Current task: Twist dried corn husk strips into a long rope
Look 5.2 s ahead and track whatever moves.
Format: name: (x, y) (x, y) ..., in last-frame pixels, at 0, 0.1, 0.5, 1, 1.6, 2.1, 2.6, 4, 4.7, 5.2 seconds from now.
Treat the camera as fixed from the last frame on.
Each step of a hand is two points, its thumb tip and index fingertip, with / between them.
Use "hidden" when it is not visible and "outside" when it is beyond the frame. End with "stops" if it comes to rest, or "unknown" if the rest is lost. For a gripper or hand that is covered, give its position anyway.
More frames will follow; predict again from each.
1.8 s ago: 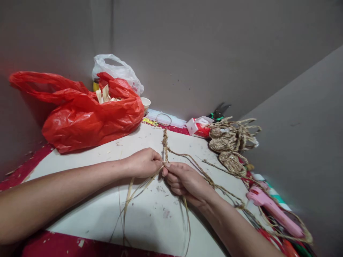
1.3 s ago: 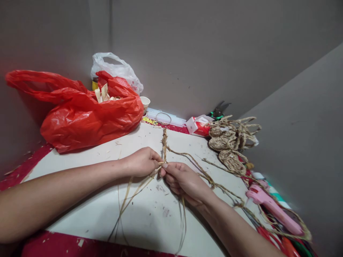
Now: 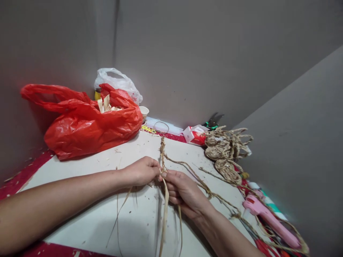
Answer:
twisted corn husk rope: (162, 161) (162, 161) (162, 161) (161, 162) (163, 162) (163, 161) (163, 160) (161, 167) (158, 183) (162, 175)
left hand: (161, 174)/(163, 179) (161, 173)/(161, 180) (165, 174)/(158, 178) (160, 175)/(159, 180) (166, 177)/(165, 183) (169, 175)/(160, 179) (161, 176)/(158, 182) (155, 179)/(155, 187) (155, 193)/(154, 200) (159, 186)/(158, 195)
right hand: (161, 174)/(164, 182) (161, 173)/(164, 182) (160, 174)/(163, 183) (163, 179)/(165, 186) (156, 196)/(164, 210) (162, 168)/(165, 185) (162, 171)/(168, 185) (160, 184)/(159, 190) unknown

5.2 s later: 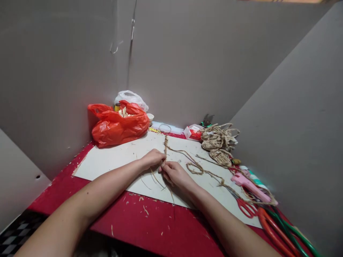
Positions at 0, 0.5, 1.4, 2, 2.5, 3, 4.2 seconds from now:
left hand: (164, 160)/(164, 164) (168, 159)/(163, 159) (167, 158)/(163, 162) (172, 179)/(169, 178) (141, 147)/(142, 148) unknown
right hand: (160, 165)/(161, 171) (172, 152)/(172, 158) (166, 156)/(171, 162) (166, 160)/(172, 164) (165, 160)/(170, 164) (167, 158)/(167, 162) (167, 157)/(170, 161)

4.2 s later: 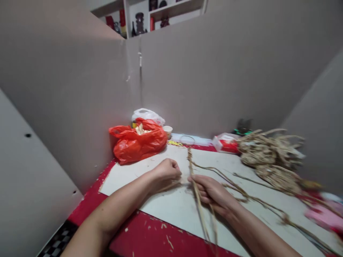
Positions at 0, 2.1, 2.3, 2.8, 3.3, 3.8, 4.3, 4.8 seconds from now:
twisted corn husk rope: (191, 168) (181, 168) (186, 165) (187, 163) (191, 164) (190, 163) (191, 163) (194, 160)
thin corn husk strip: (150, 166) (150, 166) (150, 166) (150, 166) (150, 166) (165, 156) (169, 161) (185, 170)
left hand: (178, 173)/(177, 171) (188, 183)/(186, 185) (192, 177)/(188, 179) (192, 180)/(190, 184) (188, 176)/(187, 183) (170, 155)/(167, 158) (171, 159)/(170, 161) (190, 167)/(188, 171)
right hand: (188, 176)/(193, 182) (178, 193)/(183, 202) (197, 169)/(200, 178) (186, 173)/(195, 185) (188, 172)/(194, 183) (188, 174)/(188, 181) (188, 172)/(187, 179) (190, 170)/(193, 177)

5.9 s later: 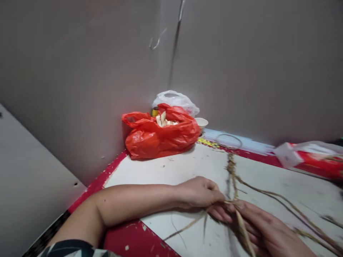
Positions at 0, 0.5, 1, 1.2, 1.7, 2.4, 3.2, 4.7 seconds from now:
thin corn husk strip: (206, 213) (175, 211) (172, 207) (172, 173) (172, 171) (171, 170) (172, 170) (176, 170)
left hand: (224, 199)/(224, 204) (238, 199)/(234, 202) (234, 202)/(228, 208) (227, 198)/(219, 200) (223, 200)/(218, 198) (219, 201)/(217, 201) (227, 207)/(220, 203) (240, 199)/(229, 203)
right hand: (227, 203)/(229, 210) (234, 200)/(235, 211) (236, 201)/(243, 214) (235, 202)/(243, 216) (237, 205)/(251, 219) (239, 203)/(252, 217) (237, 203)/(249, 217) (232, 202)/(242, 215)

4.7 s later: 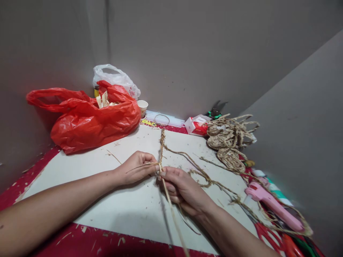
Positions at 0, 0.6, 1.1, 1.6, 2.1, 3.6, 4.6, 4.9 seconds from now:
left hand: (163, 168)/(157, 174) (160, 160)/(153, 167) (164, 165)/(158, 171) (165, 165)/(159, 172) (158, 172)/(154, 179) (164, 173)/(157, 177) (159, 185)/(162, 183) (155, 170)/(157, 174)
right hand: (159, 172)/(165, 179) (159, 173)/(160, 176) (159, 169)/(156, 184) (156, 174)/(159, 187) (163, 182)/(160, 185) (158, 169)/(162, 181) (157, 172)/(168, 185) (158, 173)/(161, 181)

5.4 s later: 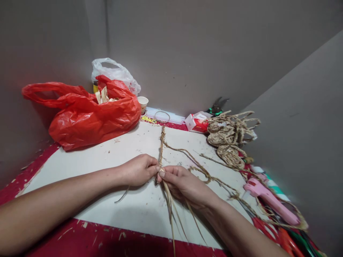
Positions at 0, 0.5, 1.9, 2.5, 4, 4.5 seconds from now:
left hand: (161, 170)/(159, 181) (161, 172)/(157, 179) (158, 173)/(159, 183) (151, 199)/(154, 196) (158, 175)/(155, 182) (163, 174)/(158, 177)
right hand: (158, 171)/(160, 181) (166, 175)/(170, 187) (159, 169)/(164, 182) (157, 170)/(159, 181) (155, 189)/(158, 204) (163, 202)/(178, 219)

